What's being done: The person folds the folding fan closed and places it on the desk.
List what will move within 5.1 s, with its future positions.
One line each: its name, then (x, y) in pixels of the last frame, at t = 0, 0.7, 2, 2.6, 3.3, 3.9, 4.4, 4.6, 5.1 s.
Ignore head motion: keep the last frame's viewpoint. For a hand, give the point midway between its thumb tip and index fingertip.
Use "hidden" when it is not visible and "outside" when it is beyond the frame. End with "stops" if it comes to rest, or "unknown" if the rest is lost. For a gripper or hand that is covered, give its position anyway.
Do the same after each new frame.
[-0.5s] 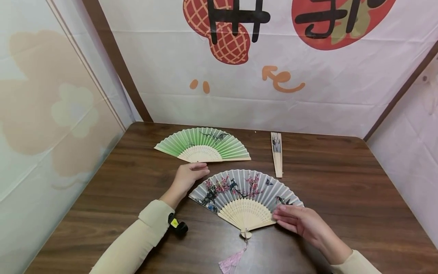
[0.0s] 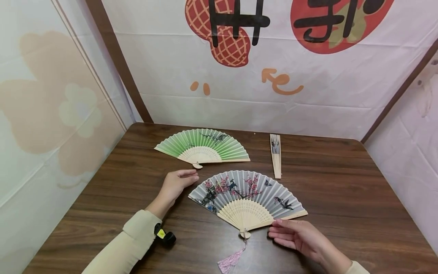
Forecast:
grey floral folding fan with pink tassel: (246, 200) (246, 200) (242, 200) (242, 200) (242, 194) (242, 178) (239, 165) (240, 159) (242, 154)
left hand: (188, 174) (182, 183) (181, 188) (182, 188) (182, 188) (181, 172) (183, 161) (183, 161) (186, 153)
right hand: (265, 222) (261, 226) (254, 222) (254, 221) (256, 216) (254, 199) (252, 187) (252, 187) (253, 182)

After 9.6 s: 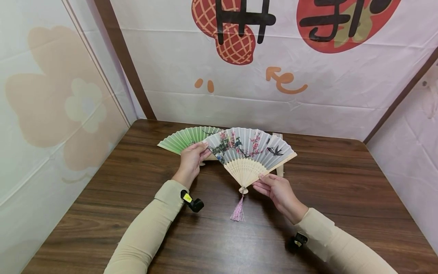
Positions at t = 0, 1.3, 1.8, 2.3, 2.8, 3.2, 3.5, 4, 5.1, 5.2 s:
grey floral folding fan with pink tassel: (245, 158) (244, 161) (244, 163) (244, 164) (244, 165) (243, 165) (242, 166) (242, 167) stops
left hand: (198, 144) (199, 145) (202, 145) (202, 146) (203, 146) (204, 145) (205, 145) (205, 146) (208, 146) (209, 147)
right hand: (251, 176) (247, 178) (247, 179) (246, 180) (245, 181) (244, 182) (243, 182) (242, 182) (240, 185) (240, 186)

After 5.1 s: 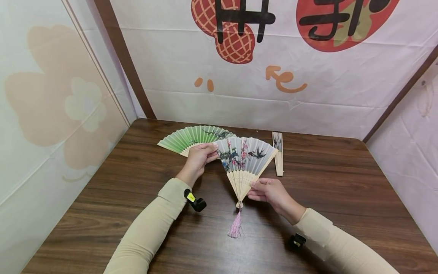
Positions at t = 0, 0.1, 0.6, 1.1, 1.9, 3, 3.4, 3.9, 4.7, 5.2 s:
left hand: (208, 146) (209, 147) (209, 148) (210, 148) (210, 149) (214, 147) (215, 148) (217, 146) stops
right hand: (241, 185) (240, 185) (239, 187) (239, 187) (239, 188) (237, 190) (235, 191) stops

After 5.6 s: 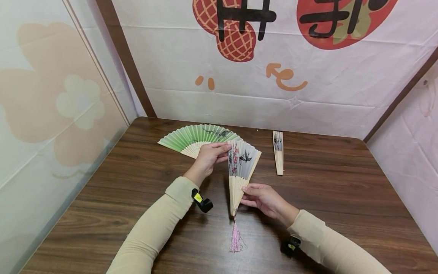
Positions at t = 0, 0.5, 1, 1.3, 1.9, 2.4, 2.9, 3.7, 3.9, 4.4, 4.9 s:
left hand: (221, 145) (222, 146) (223, 146) (224, 147) (225, 148) (225, 149) (226, 149) (227, 150) stops

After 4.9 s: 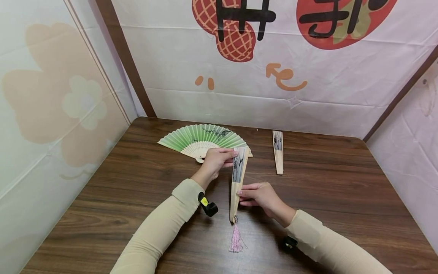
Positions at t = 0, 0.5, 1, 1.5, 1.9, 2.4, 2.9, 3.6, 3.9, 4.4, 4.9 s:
grey floral folding fan with pink tassel: (237, 181) (237, 181) (236, 177) (233, 171) (238, 165) (248, 156) (258, 150) stops
left hand: (228, 152) (227, 152) (223, 147) (218, 143) (226, 150) (235, 161) (242, 170) (248, 169) stops
right hand: (230, 192) (230, 191) (228, 195) (229, 197) (231, 191) (237, 179) (247, 171) (252, 167) stops

